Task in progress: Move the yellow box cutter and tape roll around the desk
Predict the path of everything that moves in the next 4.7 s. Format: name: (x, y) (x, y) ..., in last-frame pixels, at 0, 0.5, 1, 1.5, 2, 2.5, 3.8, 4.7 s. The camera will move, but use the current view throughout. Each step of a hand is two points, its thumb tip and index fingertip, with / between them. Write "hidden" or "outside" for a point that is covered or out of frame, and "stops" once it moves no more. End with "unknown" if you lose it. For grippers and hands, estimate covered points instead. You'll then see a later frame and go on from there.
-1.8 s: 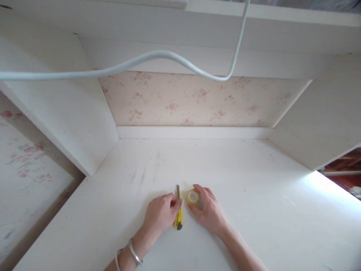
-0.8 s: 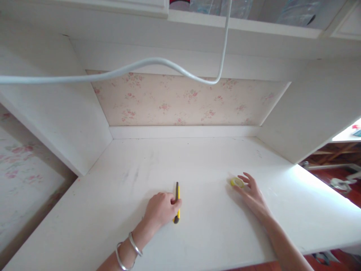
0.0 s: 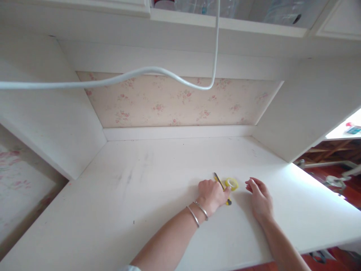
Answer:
yellow box cutter: (222, 188) (204, 182) stops
left hand: (229, 187)/(217, 190) (166, 187)/(157, 198) (161, 188)/(164, 199) (164, 187)/(168, 197) (164, 188)/(167, 199) stops
right hand: (251, 180)/(249, 178) (205, 189)/(205, 190) (156, 181)/(160, 196) stops

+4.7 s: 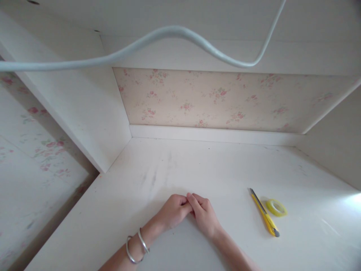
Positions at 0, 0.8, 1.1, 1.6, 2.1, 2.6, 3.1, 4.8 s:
left hand: (195, 202)/(198, 216) (195, 202)/(198, 215) (195, 202)/(198, 215) (194, 203)/(197, 215) (195, 203)/(198, 215) (195, 203)/(199, 215) (195, 203)/(197, 215) (196, 203)/(183, 210)
right hand: (188, 194)/(192, 210) (188, 195)/(191, 211) (188, 195)/(192, 211) (188, 195)/(193, 211) (188, 195)/(192, 211) (188, 195)/(193, 211) (188, 196)/(192, 211) (300, 217)/(295, 202)

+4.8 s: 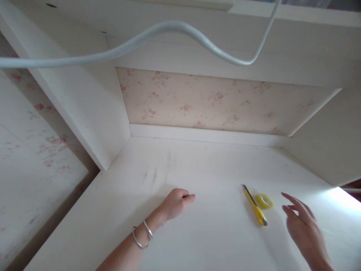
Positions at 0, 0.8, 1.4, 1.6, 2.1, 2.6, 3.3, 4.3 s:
yellow box cutter: (255, 206) (184, 193) (184, 177) (181, 173) (146, 156) (139, 161) hidden (142, 149)
yellow tape roll: (264, 202) (191, 187) (186, 191) (184, 188) (145, 166) (145, 163) (145, 163) (142, 158)
yellow tape roll: hidden hidden hidden hidden hidden (140, 152) hidden (143, 145)
left hand: (196, 196)/(183, 203) (189, 206)/(191, 190) (186, 197)/(189, 184) (182, 191)/(186, 181) (148, 169)/(149, 162) (142, 155)/(140, 149) unknown
right hand: (284, 207)/(280, 195) (192, 192)/(192, 182) (196, 192)/(192, 175) (197, 189)/(194, 176) (193, 191)/(190, 183) (192, 187)/(190, 184) (195, 184)/(192, 183) (195, 185)/(191, 184)

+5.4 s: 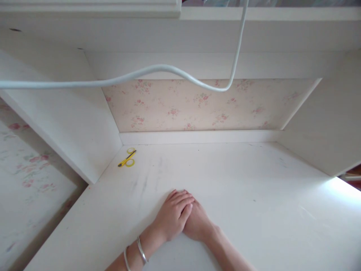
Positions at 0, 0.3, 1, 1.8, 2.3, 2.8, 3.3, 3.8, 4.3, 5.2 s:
left hand: (192, 205)/(200, 201) (190, 205)/(198, 200) (189, 205)/(197, 202) (193, 217)/(197, 203) (193, 214)/(197, 204) stops
right hand: (177, 215)/(170, 195) (177, 214)/(171, 196) (179, 215)/(171, 197) (175, 220)/(168, 199) (174, 220)/(166, 202) stops

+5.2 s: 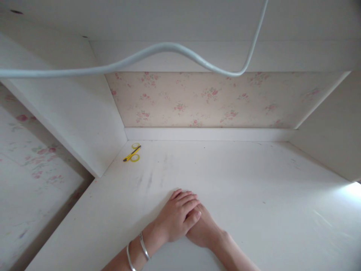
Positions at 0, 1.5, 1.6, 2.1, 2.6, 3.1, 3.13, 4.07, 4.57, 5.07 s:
yellow box cutter: (131, 154) (131, 154) (131, 154) (131, 154) (131, 154) (131, 154) (131, 154) (131, 154) (137, 149) (139, 150)
left hand: (199, 212)/(204, 203) (199, 212)/(204, 204) (199, 212)/(204, 204) (199, 212)/(204, 203) (199, 212)/(204, 204) (199, 212)/(204, 203) (199, 212)/(203, 203) (184, 194)/(188, 187) (136, 155)/(137, 146) (140, 156)/(143, 148)

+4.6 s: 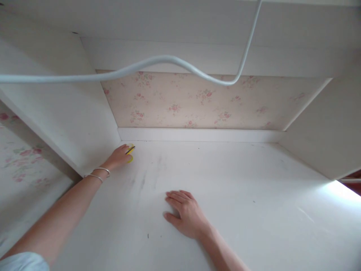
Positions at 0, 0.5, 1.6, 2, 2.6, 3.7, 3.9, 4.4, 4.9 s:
yellow box cutter: (130, 151) (132, 151) (184, 209) (181, 206) (183, 208) stops
yellow tape roll: (130, 159) (132, 162) (196, 220) (192, 206) (193, 201) stops
yellow tape roll: (130, 147) (132, 148) (181, 197) (178, 189) (176, 194) (192, 202) stops
left hand: (130, 156)/(131, 147) (134, 158)/(136, 149) (180, 197)/(181, 181) (176, 198)/(178, 182) (178, 201)/(176, 185) (177, 199)/(179, 187) (175, 199)/(177, 189) stops
right hand: (167, 216)/(164, 201) (168, 214)/(164, 201) (199, 222)/(190, 197) (194, 211)/(188, 194) (194, 207)/(190, 190) stops

